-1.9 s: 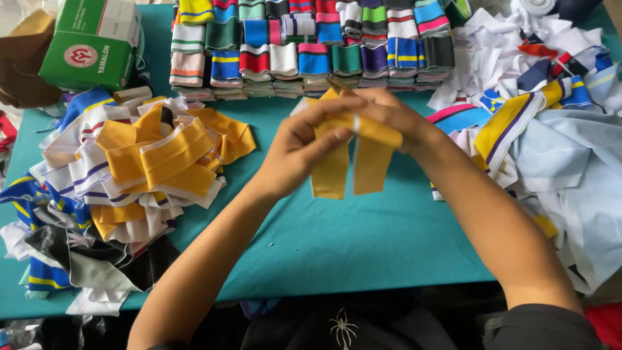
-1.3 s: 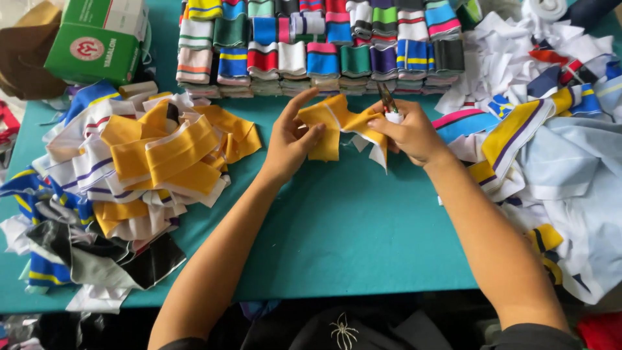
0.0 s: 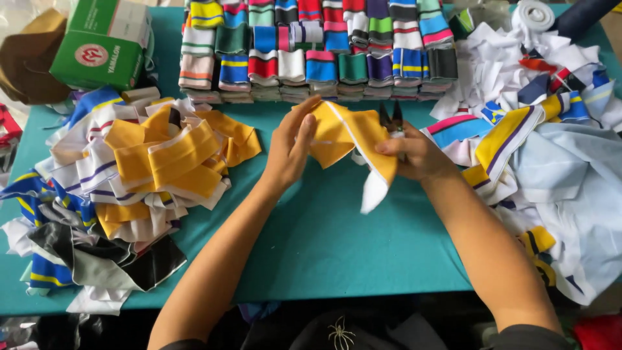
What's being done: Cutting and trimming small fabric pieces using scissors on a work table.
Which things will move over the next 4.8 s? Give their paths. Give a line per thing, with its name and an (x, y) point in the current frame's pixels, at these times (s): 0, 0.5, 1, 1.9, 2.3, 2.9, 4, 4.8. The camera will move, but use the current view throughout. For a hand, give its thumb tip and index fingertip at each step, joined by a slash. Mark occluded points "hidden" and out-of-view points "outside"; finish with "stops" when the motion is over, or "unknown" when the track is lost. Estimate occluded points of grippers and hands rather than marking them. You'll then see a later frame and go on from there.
yellow and white fabric strip: (352, 139) (372, 114) (367, 126) (343, 145) (346, 132) (345, 148) (344, 149) (351, 141)
thread snips with white handle: (394, 124) (420, 96) (422, 94) (391, 108) (398, 105) (388, 112) (396, 109) (386, 108)
left hand: (313, 116)/(322, 94) (353, 159)/(342, 172) (329, 138)/(331, 128) (330, 119)/(329, 110) (330, 132)/(328, 115) (355, 153)/(352, 143) (335, 143)/(344, 119) (337, 140)/(348, 117)
right hand: (375, 142)/(373, 135) (398, 115)/(391, 110) (405, 108)/(396, 96) (365, 120)/(364, 114) (380, 121)/(384, 124) (372, 131)/(383, 137) (391, 110)/(371, 104) (373, 107)/(368, 85)

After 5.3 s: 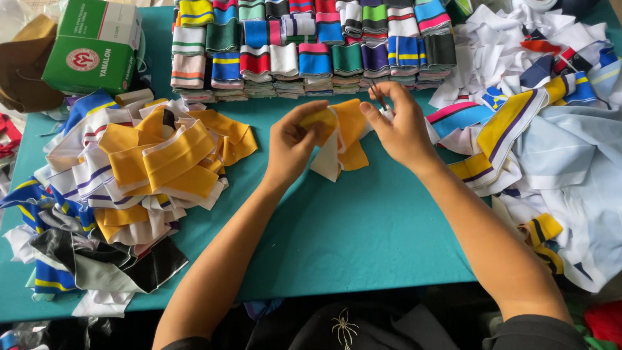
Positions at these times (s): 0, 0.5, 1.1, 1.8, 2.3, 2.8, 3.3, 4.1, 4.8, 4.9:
yellow and white fabric strip: (340, 134) (327, 129) (328, 129) (325, 126) (326, 128) (327, 127) (331, 131) stops
thread snips with white handle: (382, 103) (348, 141) (348, 146) (348, 143) stops
left hand: (321, 123)/(328, 100) (328, 132)/(318, 95) (334, 142)/(320, 94) (336, 142)/(319, 91) (340, 145)/(323, 91) (340, 145)/(320, 89) (347, 157)/(328, 92) (348, 163)/(335, 93) stops
right hand: (361, 105)/(371, 95) (350, 122)/(345, 163) (351, 123)/(342, 167) (352, 122)/(347, 157) (352, 122)/(347, 155) (352, 121)/(347, 154) (352, 120)/(352, 156) (352, 121)/(351, 156) (355, 122)/(347, 155) (356, 122)/(347, 153)

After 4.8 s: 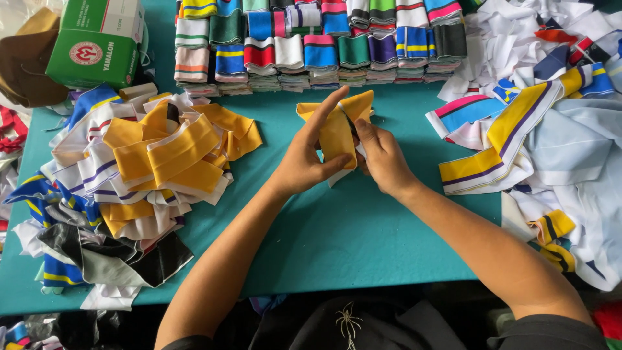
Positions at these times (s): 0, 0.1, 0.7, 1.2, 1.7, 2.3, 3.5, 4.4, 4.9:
yellow and white fabric strip: (336, 128) (337, 128) (335, 135) (337, 117) (341, 135) (340, 139) (344, 142) (342, 145) (341, 120)
thread snips with white handle: (356, 136) (356, 136) (371, 119) (395, 112) (373, 120) (367, 128) (372, 120) (372, 125) (396, 105)
left hand: (354, 159)/(343, 85) (353, 159)/(342, 86) (319, 118)/(309, 74) (313, 137)/(328, 68) (327, 138)/(328, 102) (318, 130)/(313, 100) (330, 141)/(332, 104) (333, 142)/(333, 105) (329, 119)/(324, 70)
right hand: (361, 116)/(352, 150) (362, 116)/(352, 148) (340, 122)/(352, 130) (368, 126)/(367, 115) (344, 129)/(354, 135) (337, 140)/(352, 144) (348, 129)/(353, 130) (352, 136)/(360, 139) (374, 121)/(373, 121)

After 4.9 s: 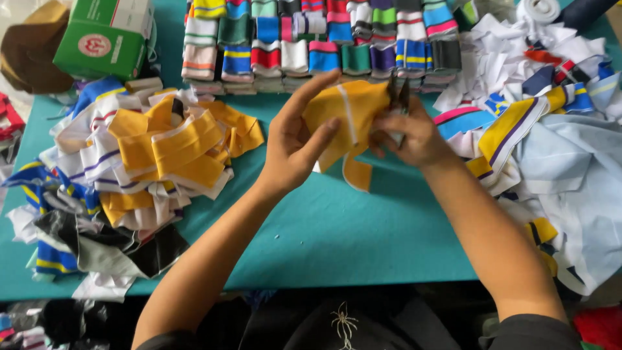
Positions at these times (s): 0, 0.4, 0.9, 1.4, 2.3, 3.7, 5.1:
yellow and white fabric strip: (346, 119) (342, 133) (345, 133) (335, 128) (339, 115) stops
thread snips with white handle: (398, 107) (375, 99) (378, 96) (361, 111) (355, 126) (360, 123) (360, 124)
left hand: (335, 115)/(334, 68) (334, 113)/(326, 79) (344, 117)/(337, 80) (330, 116)/(318, 76) (346, 114)/(325, 63) (356, 122)/(331, 65) (360, 128)/(334, 66)
right hand: (376, 121)/(375, 122) (357, 104)/(355, 102) (358, 97)/(359, 86) (353, 117)/(350, 112) (360, 114)/(340, 123) (365, 114)/(344, 119) (366, 117)/(353, 135)

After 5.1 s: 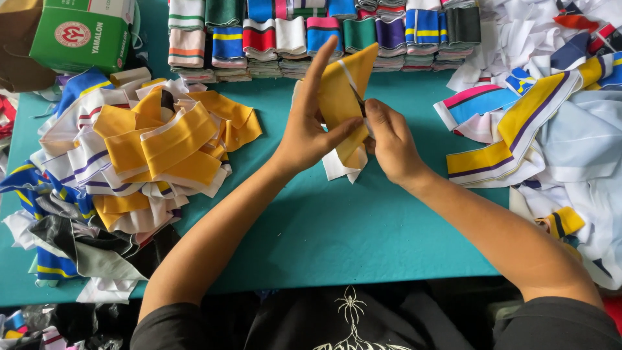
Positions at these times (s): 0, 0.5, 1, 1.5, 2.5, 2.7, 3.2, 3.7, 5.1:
yellow and white fabric strip: (344, 99) (347, 103) (350, 106) (350, 108) (346, 126) (346, 121) (340, 111) (350, 94) (337, 100)
thread snips with white handle: (363, 110) (367, 109) (369, 108) (370, 108) (398, 82) (397, 76) (377, 103) (424, 57) (350, 108)
left hand: (362, 115)/(331, 44) (368, 122)/(342, 49) (369, 128)/(349, 52) (370, 132)/(350, 51) (337, 89)/(347, 57) (345, 109)/(341, 51) (324, 99)/(330, 40) (323, 84)/(349, 31) (333, 106)/(307, 52)
right hand: (369, 101)/(356, 122) (373, 97)/(350, 106) (376, 95)/(356, 111) (374, 96)/(353, 107) (374, 90)/(374, 97) (375, 86)/(376, 83) (359, 125)/(367, 125) (389, 82)/(388, 61) (355, 102)/(347, 120)

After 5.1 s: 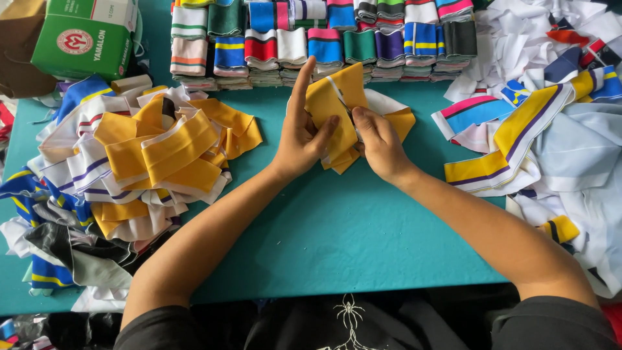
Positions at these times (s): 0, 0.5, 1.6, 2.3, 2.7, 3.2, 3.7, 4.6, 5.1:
yellow and white fabric strip: (339, 109) (339, 107) (342, 111) (330, 117) (328, 64) (325, 125) (319, 121) (331, 103) (330, 102)
thread snips with white handle: (352, 117) (351, 116) (353, 112) (378, 112) (452, 64) (419, 86) (347, 130) (353, 120) (353, 119)
left hand: (335, 115)/(310, 62) (336, 115)/(308, 62) (343, 125)/(321, 69) (314, 92)/(311, 59) (290, 78)/(299, 16) (333, 115)/(345, 91) (314, 90)/(321, 67) (340, 110)/(332, 65) (341, 112)/(329, 61)
right hand: (356, 111)/(348, 129) (355, 110)/(348, 129) (359, 109)/(340, 117) (349, 126)/(363, 103) (425, 50)/(427, 54) (393, 89)/(395, 87) (350, 116)/(340, 141) (358, 113)/(346, 129) (356, 114)/(345, 127)

